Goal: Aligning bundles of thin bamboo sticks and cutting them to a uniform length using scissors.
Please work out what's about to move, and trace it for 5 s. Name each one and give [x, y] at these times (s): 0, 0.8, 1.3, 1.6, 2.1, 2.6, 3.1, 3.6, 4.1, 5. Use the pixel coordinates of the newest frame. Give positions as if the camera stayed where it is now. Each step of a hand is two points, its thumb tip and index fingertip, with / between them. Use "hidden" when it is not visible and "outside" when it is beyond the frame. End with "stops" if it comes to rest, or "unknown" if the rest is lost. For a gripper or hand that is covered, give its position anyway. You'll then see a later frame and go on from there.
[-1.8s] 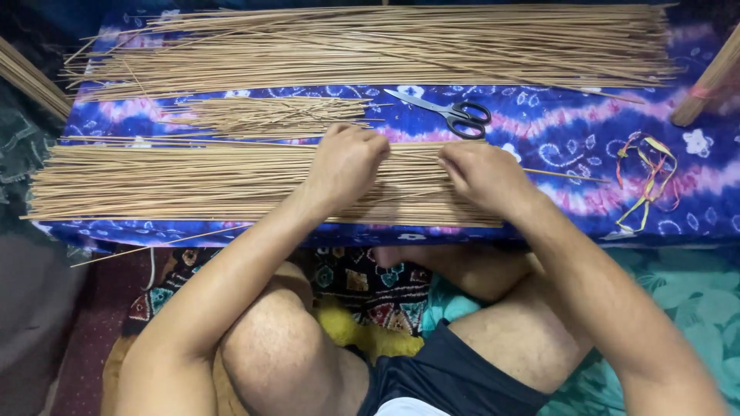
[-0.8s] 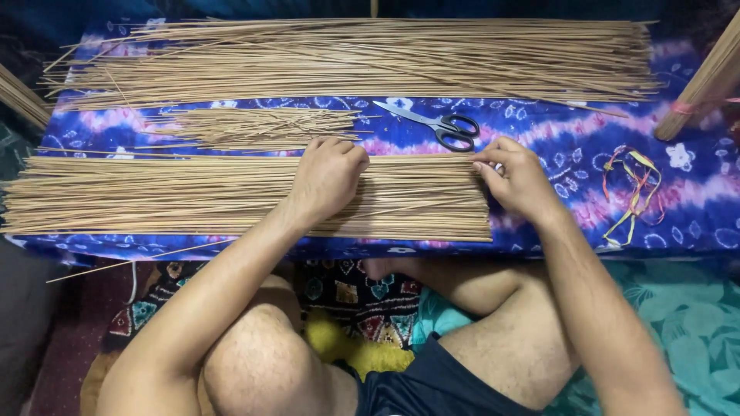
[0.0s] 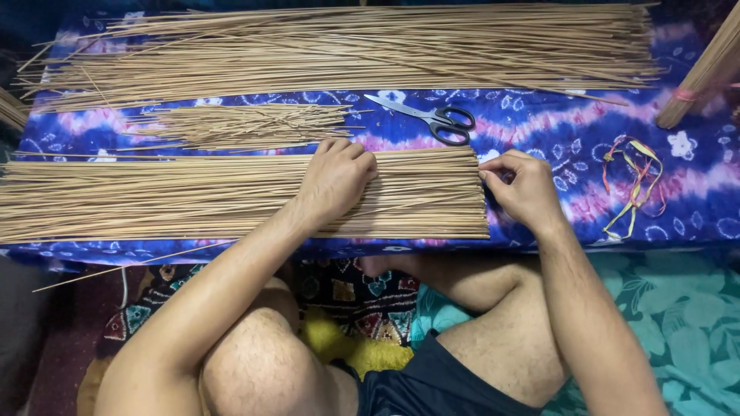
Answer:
left hand: [374, 176]/[369, 171] [347, 221]/[348, 211] [349, 220]/[348, 209] [354, 175]/[352, 172] [352, 184]/[348, 179] [351, 186]/[348, 180] [165, 128]/[166, 128] [120, 131]/[115, 129] [236, 126]/[241, 124] [254, 109]/[254, 112]
right hand: [487, 178]/[483, 171] [473, 200]/[471, 193] [474, 202]/[472, 196] [485, 181]/[482, 175] [489, 176]/[484, 171] [484, 181]/[481, 177] [387, 156]/[388, 154] [313, 152]/[316, 146] [363, 118]/[365, 112] [383, 61]/[385, 62]

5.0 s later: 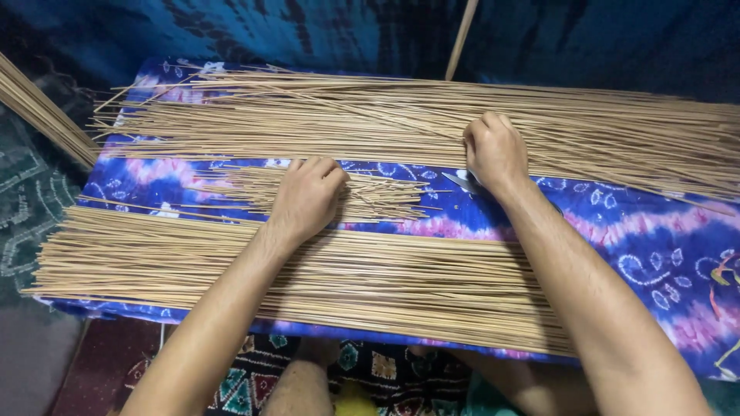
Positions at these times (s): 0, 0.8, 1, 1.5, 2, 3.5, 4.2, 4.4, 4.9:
long thin bamboo stick: [416, 138] [390, 211] [397, 226] [364, 201] [312, 245] [312, 242] [314, 244] stops
left hand: [339, 181]/[341, 185] [433, 219]/[436, 224] [442, 236]/[439, 237] [417, 209]/[414, 211] [471, 251]/[470, 256] [425, 271]/[437, 250] [428, 270]/[439, 252] [432, 263]/[443, 251] [439, 255]/[449, 250]
right hand: [470, 137]/[472, 140] [559, 236]/[559, 231] [553, 255]/[553, 252] [590, 246]/[592, 243] [561, 264]/[559, 258] [567, 265]/[564, 258] [568, 268]/[566, 261] [571, 268]/[568, 262] [587, 264]/[583, 254]

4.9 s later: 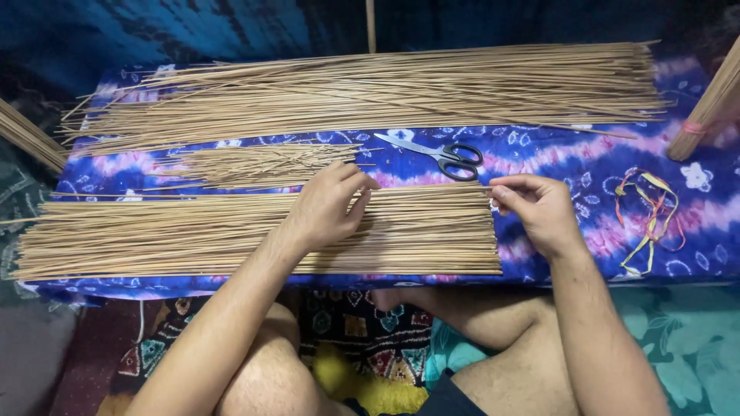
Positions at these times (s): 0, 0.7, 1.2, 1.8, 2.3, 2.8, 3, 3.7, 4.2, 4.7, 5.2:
long thin bamboo stick: [254, 200] [274, 205] [276, 205] [278, 206] [262, 208] [292, 193] [308, 191] [377, 193] [409, 206] [453, 231] [475, 243]
left hand: [364, 197]/[370, 191] [380, 192]/[384, 191] [385, 196]/[392, 194] [382, 198]/[388, 195] [393, 197]/[396, 199] [388, 207]/[385, 200] [371, 188]/[370, 190] [374, 194]/[371, 180] [394, 210]/[388, 195] [386, 205]/[385, 187] [354, 194]/[353, 180]
right hand: [499, 191]/[495, 183] [507, 177]/[516, 159] [509, 178]/[525, 159] [501, 181]/[518, 159] [449, 202]/[455, 165] [466, 211]/[455, 203] [477, 208]/[470, 200] [484, 216]/[475, 210] [447, 224]/[438, 217] [429, 232]/[423, 219] [466, 235]/[457, 239]

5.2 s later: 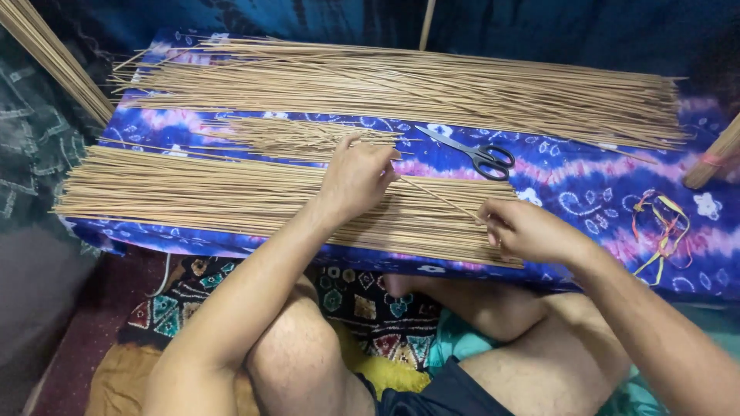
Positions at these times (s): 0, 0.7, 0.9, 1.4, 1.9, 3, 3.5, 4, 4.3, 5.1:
black-handled scissors: [472, 153] [472, 153] [472, 153] [468, 148] [471, 153] [425, 147] [426, 147] [428, 148] [425, 150] [461, 145]
long thin bamboo stick: [503, 233] [472, 247] [470, 251] [444, 252] [440, 253] [443, 264] [442, 264] [439, 267] [449, 263] [480, 248]
left hand: [391, 175]/[394, 161] [380, 136]/[393, 124] [384, 144]/[396, 131] [383, 157]/[397, 148] [390, 164]/[404, 156] [398, 171]/[412, 163] [397, 171]/[412, 166] [397, 174]/[413, 168] [412, 170]/[427, 165] [363, 134]/[375, 124]
right hand: [495, 226]/[484, 229] [463, 231]/[451, 232] [463, 234]/[451, 238] [489, 164]/[491, 153] [490, 169]/[495, 156] [420, 174]/[461, 157] [422, 174]/[463, 159] [428, 175]/[464, 153] [428, 166]/[451, 149] [444, 152]/[443, 165]

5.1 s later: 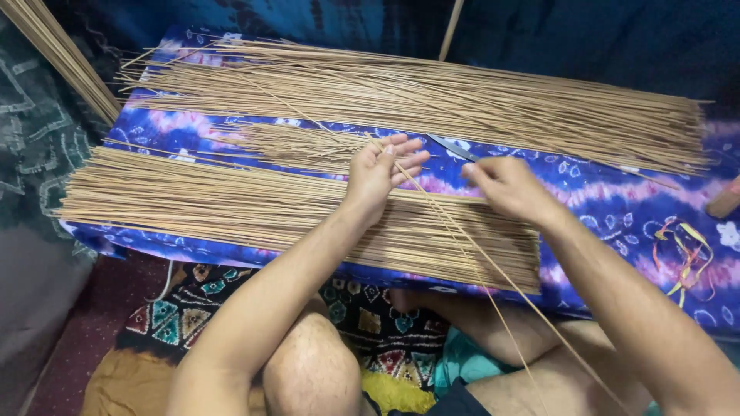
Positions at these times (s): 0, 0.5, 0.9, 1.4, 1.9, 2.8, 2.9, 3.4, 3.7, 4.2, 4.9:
long thin bamboo stick: [503, 275] [515, 223] [524, 222] [466, 202] [382, 199] [293, 184] [296, 183] [310, 179] [306, 178] [306, 180] hidden
left hand: [385, 147]/[398, 137] [310, 130]/[318, 116] [375, 135]/[357, 94] [400, 184]/[399, 186] [447, 218]/[445, 214] [419, 201]/[418, 200] [417, 200]/[418, 200] [426, 200]/[423, 198] [429, 203]/[423, 200] [427, 206]/[427, 195] [411, 198]/[411, 183]
right hand: [469, 172]/[466, 184] [497, 216]/[485, 229] [480, 213]/[474, 217] [494, 212]/[493, 215] [465, 230]/[464, 232] [519, 226]/[508, 221] [531, 226]/[524, 216] [539, 224]/[539, 214] [536, 228]/[539, 219] [542, 231]/[544, 221] [506, 204]/[505, 200]

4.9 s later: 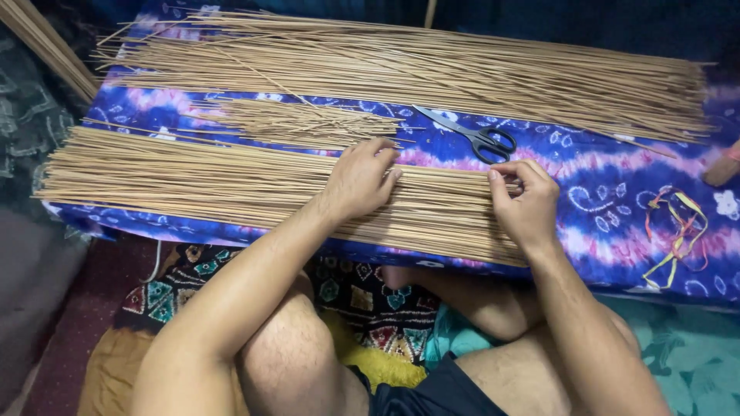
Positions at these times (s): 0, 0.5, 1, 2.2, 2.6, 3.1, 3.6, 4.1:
short bamboo stick piece: [260, 75] [246, 77] [238, 85] hidden hidden hidden hidden hidden
long thin bamboo stick: hidden hidden hidden hidden [385, 92] [382, 102] [409, 150] [409, 165]
left hand: [397, 173]/[396, 158] [289, 144]/[284, 135] [276, 145]/[272, 137] [335, 145]/[330, 136] [334, 147]/[330, 138] [365, 138]/[367, 123] [387, 144]/[390, 152] [436, 168]/[435, 172]
right hand: [491, 175]/[491, 171] [327, 117]/[331, 117] [304, 100]/[310, 102] [388, 94]/[391, 93] [389, 93]/[395, 90] [400, 110]/[403, 107] [490, 158]/[488, 155] [482, 174]/[479, 169]

